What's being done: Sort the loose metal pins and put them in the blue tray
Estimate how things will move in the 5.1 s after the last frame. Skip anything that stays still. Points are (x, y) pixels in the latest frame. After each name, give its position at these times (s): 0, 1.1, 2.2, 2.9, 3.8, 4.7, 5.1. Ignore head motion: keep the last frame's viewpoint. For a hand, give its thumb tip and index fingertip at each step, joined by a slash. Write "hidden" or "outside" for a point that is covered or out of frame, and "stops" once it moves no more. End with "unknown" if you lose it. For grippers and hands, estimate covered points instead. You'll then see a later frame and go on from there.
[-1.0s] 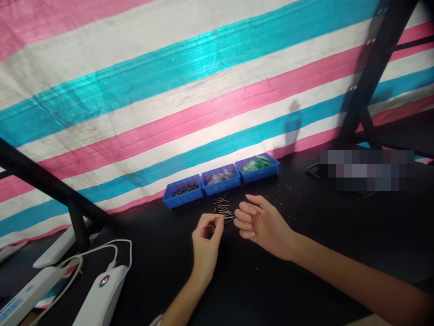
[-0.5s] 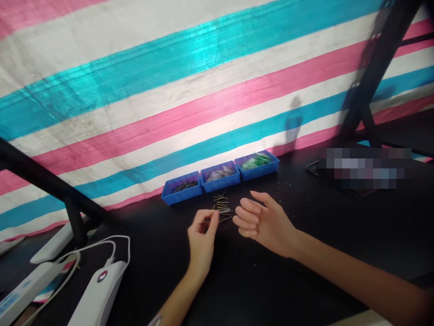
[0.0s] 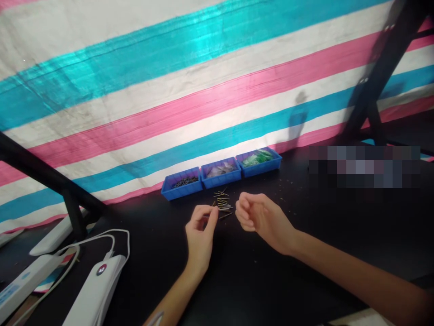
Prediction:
right hand: (246, 197)/(249, 209) (246, 217)/(247, 217) (257, 202)/(260, 211) (258, 205)/(261, 212) (244, 206)/(259, 222) (231, 208)/(224, 208) (229, 217)/(221, 214)

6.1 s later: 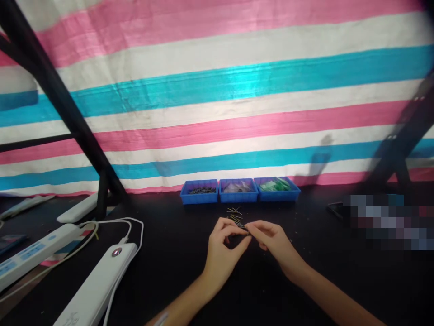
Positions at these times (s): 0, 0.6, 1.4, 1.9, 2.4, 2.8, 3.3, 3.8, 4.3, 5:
thin metal pin: (248, 232) (233, 221) (239, 221) hidden hidden hidden hidden hidden hidden hidden
left hand: (248, 238)/(248, 236) (231, 228)/(244, 241) (245, 245)/(243, 243) (237, 241)/(237, 237) (236, 238)/(238, 238) (238, 239)/(239, 236) (239, 241)/(239, 241) (240, 241)/(241, 240) (242, 238)/(242, 237) (244, 231)/(242, 232)
right hand: (247, 226)/(244, 230) (234, 215)/(232, 215) (243, 223)/(241, 220) (252, 238)/(244, 236) (250, 241)/(240, 237) (248, 241)/(241, 237) (246, 242)/(240, 238) (246, 240)/(245, 241) (247, 233)/(245, 235) (244, 240)/(243, 243)

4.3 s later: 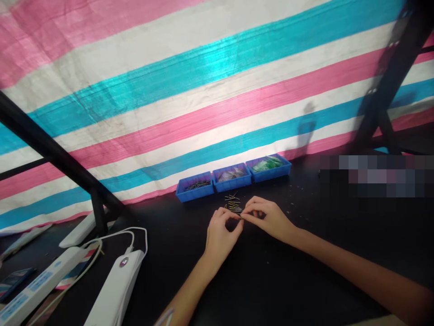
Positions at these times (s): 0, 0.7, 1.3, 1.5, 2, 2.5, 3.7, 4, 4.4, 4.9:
thin metal pin: (240, 216) (240, 216) (238, 210) (239, 209) (244, 208) (244, 207) (245, 212) (246, 203) (216, 196) (234, 200)
left hand: (242, 221)/(241, 221) (241, 215)/(240, 216) (236, 212)/(237, 210) (237, 213)/(238, 210) (223, 210)/(220, 209) (224, 219)/(224, 218) (230, 223)/(231, 222) (241, 230)/(242, 225) (241, 237)/(243, 229) (236, 228)/(232, 224)
right hand: (245, 216)/(244, 218) (242, 223)/(242, 225) (245, 213)/(243, 214) (245, 211)/(243, 212) (248, 203)/(247, 204) (248, 202)/(246, 202) (248, 205)/(245, 207) (250, 198)/(246, 199) (215, 188)/(215, 192) (239, 203)/(235, 201)

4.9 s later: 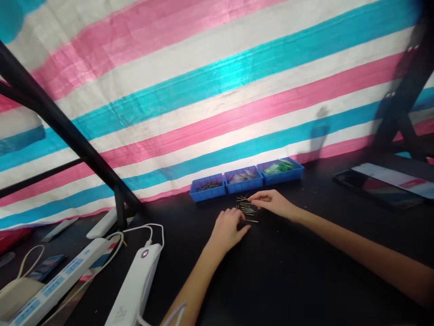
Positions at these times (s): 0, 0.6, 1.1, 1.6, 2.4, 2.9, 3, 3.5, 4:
thin metal pin: (252, 221) (260, 227) (258, 219) (258, 218) (258, 211) (257, 213) (257, 212) (254, 208) (256, 206)
left hand: (249, 227)/(245, 224) (258, 228)/(261, 226) (259, 221)/(258, 220) (255, 217)/(253, 217) (256, 217)/(255, 215) (262, 221)/(261, 219) (262, 221)/(261, 219) (249, 212)/(249, 209) (239, 216)/(238, 210)
right hand: (252, 203)/(248, 202) (264, 223)/(259, 224) (262, 225)/(258, 223) (262, 225)/(260, 226) (263, 212)/(260, 213) (262, 213)/(258, 213) (262, 214)/(258, 213) (263, 209)/(259, 209) (262, 203)/(259, 203)

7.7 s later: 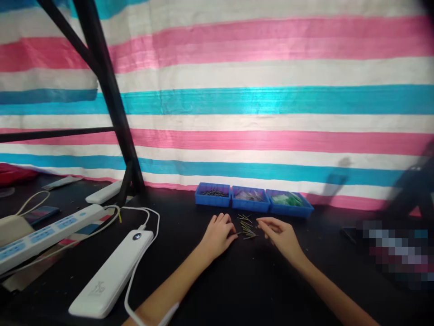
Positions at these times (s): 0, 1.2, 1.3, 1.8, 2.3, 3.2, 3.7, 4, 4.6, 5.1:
thin metal pin: hidden (249, 239) (250, 241) (249, 232) (249, 230) (252, 229) (254, 225) (237, 217) (254, 228) hidden
thin metal pin: hidden hidden hidden hidden hidden hidden hidden hidden (248, 237) (254, 244)
left hand: (237, 235)/(234, 234) (250, 235)/(249, 237) (252, 237)/(250, 240) (249, 229)/(247, 230) (248, 228)/(246, 228) (250, 231)/(248, 229) (249, 237)/(242, 240) (242, 242)/(237, 243) (245, 243)/(244, 239) (249, 244)/(251, 245)
right hand: (259, 224)/(256, 222) (249, 244)/(250, 251) (248, 246)/(252, 255) (251, 239)/(247, 240) (255, 235)/(249, 234) (256, 232)/(252, 230) (258, 224)/(255, 221) (239, 211)/(237, 212) (261, 232)/(255, 229) (259, 248)/(250, 243)

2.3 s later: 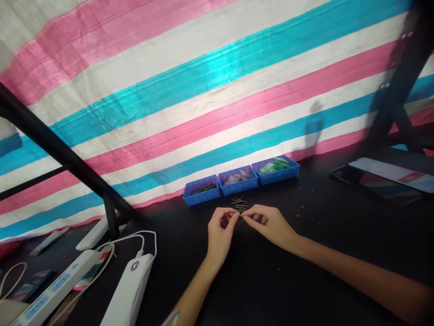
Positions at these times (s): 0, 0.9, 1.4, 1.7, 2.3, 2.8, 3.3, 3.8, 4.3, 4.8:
thin metal pin: (241, 215) (243, 213) (246, 207) (228, 205) (247, 210) hidden hidden hidden hidden hidden
thin metal pin: hidden hidden hidden hidden (244, 220) (251, 225) (250, 227) (251, 227) (251, 222) (249, 217)
left hand: (238, 214)/(238, 214) (240, 216)/(239, 215) (241, 223)/(238, 227) (239, 227)/(235, 230) (242, 227)/(241, 223) (246, 227)/(249, 226) (246, 229)/(249, 230) (245, 224)/(244, 225) (253, 230)/(256, 227) (250, 223)/(250, 222)
right hand: (247, 218)/(243, 218) (246, 215)/(244, 214) (248, 205)/(246, 202) (226, 200)/(227, 201) (255, 210)/(249, 210) (256, 227)/(247, 226) (257, 228)/(249, 229) (259, 228)/(248, 224) (255, 222)/(247, 219) (252, 215)/(249, 216)

